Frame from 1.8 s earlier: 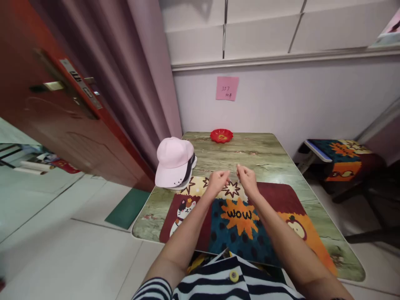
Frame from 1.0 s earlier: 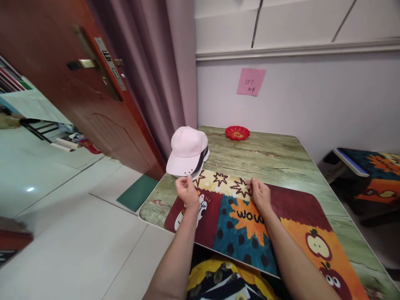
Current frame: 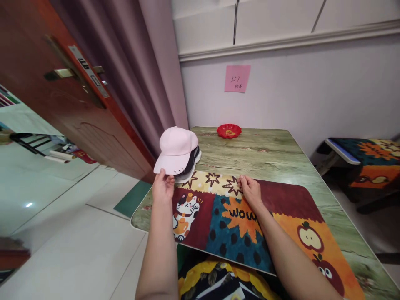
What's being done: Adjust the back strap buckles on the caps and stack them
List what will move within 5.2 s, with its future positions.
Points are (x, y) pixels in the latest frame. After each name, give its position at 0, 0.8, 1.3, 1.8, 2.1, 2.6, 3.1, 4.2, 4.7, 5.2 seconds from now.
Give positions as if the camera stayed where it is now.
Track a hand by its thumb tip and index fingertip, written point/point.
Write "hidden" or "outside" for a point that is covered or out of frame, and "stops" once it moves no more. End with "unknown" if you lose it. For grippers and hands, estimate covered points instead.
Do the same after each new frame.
pink baseball cap: (176, 149) (247, 160) (233, 168) (231, 171) (226, 179) (229, 180) (230, 183) (238, 187) (233, 185) (234, 186)
left hand: (165, 169)/(164, 171) (216, 167)/(214, 164) (216, 172)/(213, 165) (220, 178)/(219, 174) (217, 189)/(208, 171) (219, 187)/(219, 186) (224, 174)/(225, 171) (238, 183)/(239, 176) (230, 177)/(227, 170) (237, 181)/(233, 174)
right hand: (241, 176)/(238, 183) (251, 174)/(255, 162) (251, 177)/(250, 178) (246, 169)/(242, 162) (228, 184)/(229, 180) (246, 178)/(244, 177) (237, 171)/(236, 172) (237, 176)/(239, 184) (242, 174)/(242, 181) (239, 176)/(241, 185)

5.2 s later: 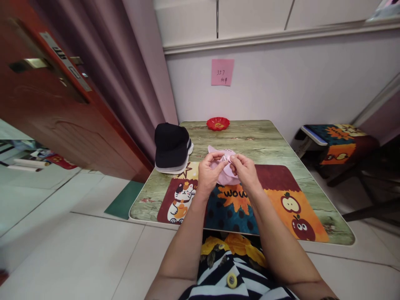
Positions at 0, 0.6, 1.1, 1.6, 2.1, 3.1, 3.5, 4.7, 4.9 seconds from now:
left hand: (229, 162)/(225, 156) (229, 163)/(226, 158) (229, 164)/(225, 158) (227, 167)/(226, 159) (229, 167)/(226, 161) (226, 168)/(225, 162) (226, 169)/(224, 162) (226, 165)/(225, 167) (223, 166)/(222, 168)
right hand: (230, 156)/(232, 165) (229, 156)/(232, 166) (228, 158)/(231, 166) (229, 161)/(230, 167) (229, 161)/(230, 169) (228, 162)/(228, 169) (227, 163)/(227, 166) stops

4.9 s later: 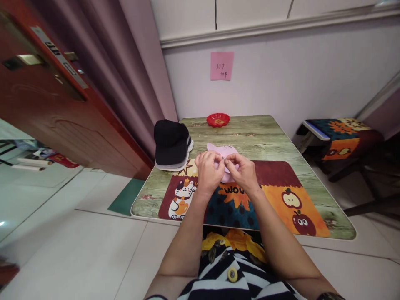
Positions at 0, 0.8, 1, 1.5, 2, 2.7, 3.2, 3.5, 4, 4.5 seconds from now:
pink baseball cap: (226, 157) (223, 163) (223, 164) (223, 165) (226, 167) stops
left hand: (222, 162)/(222, 164) (214, 159)/(214, 161) (214, 158)/(212, 159) (224, 162)/(222, 163) (229, 165)/(223, 160) (230, 165)/(227, 158) (229, 165)/(228, 160) (228, 166)/(230, 160) stops
right hand: (226, 162)/(226, 163) (221, 163)/(223, 160) (225, 162)/(225, 157) (224, 164)/(221, 160) (230, 158)/(231, 158) (235, 153)/(235, 159) (233, 157)/(233, 162) (233, 160)/(235, 166) (231, 161)/(233, 165) (228, 163)/(232, 166)

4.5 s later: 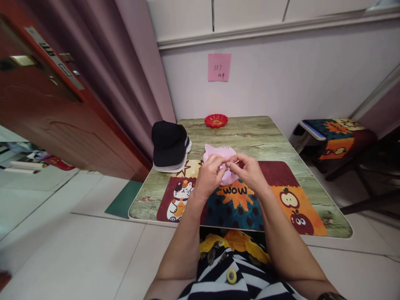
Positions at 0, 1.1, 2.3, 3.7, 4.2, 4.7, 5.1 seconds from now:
pink baseball cap: (226, 167) (225, 168) (224, 166) (221, 165) (221, 165) (223, 164) (229, 159)
left hand: (226, 167)/(230, 164) (226, 166)/(229, 161) (224, 169)/(218, 160) (218, 164)/(220, 165) (203, 161)/(205, 155) (207, 164)/(210, 160) (199, 143)/(196, 126)
right hand: (226, 164)/(230, 167) (227, 163)/(227, 164) (227, 170)/(219, 160) (227, 163)/(225, 164) (244, 159)/(239, 151) (242, 164)/(239, 161) (261, 140)/(254, 125)

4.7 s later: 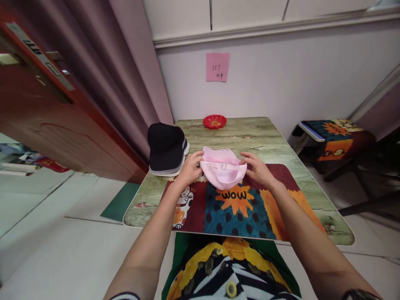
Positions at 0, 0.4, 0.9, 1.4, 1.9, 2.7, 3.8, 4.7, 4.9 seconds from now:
pink baseball cap: (223, 168) (229, 163) (234, 170) (227, 175) (266, 128) (271, 142) stops
black baseball cap: (166, 147) (166, 147) (166, 147) (166, 147) (166, 147) (166, 147) (167, 147) (214, 135) (220, 143)
left hand: (206, 169)/(208, 164) (197, 151)/(194, 131) (206, 157)/(208, 159) (203, 160)/(205, 158) (219, 165)/(219, 164) (219, 167)/(220, 166) (167, 136)/(151, 127) (219, 149)/(201, 138) (220, 162)/(205, 152)
right hand: (242, 169)/(238, 165) (262, 147)/(255, 129) (260, 155)/(254, 157) (251, 183)/(246, 185) (275, 149)/(279, 145) (287, 160)/(292, 160) (223, 158)/(222, 159) (230, 150)/(231, 147) (233, 149)/(232, 144)

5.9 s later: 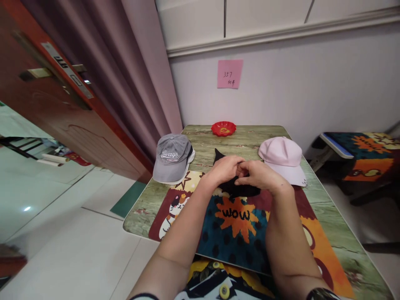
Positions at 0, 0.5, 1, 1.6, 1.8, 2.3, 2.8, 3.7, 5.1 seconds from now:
black baseball cap: (236, 182) (229, 169) (232, 176) (236, 174) (238, 175) (236, 178) (237, 178) (232, 179) (234, 181)
left hand: (239, 167)/(246, 167) (226, 175)/(225, 168) (222, 164)/(218, 161) (222, 163)/(221, 154) (224, 165)/(224, 162) (227, 163)/(223, 159) (229, 166)/(227, 157) (222, 163)/(220, 156) (226, 169)/(228, 161)
right hand: (237, 182)/(240, 179) (230, 184)/(233, 181) (238, 169)/(238, 167) (242, 148)/(245, 160) (244, 150)/(248, 156) (228, 162)/(232, 168) (228, 159)/(229, 162) (230, 158)/(230, 164) (232, 165)/(233, 170)

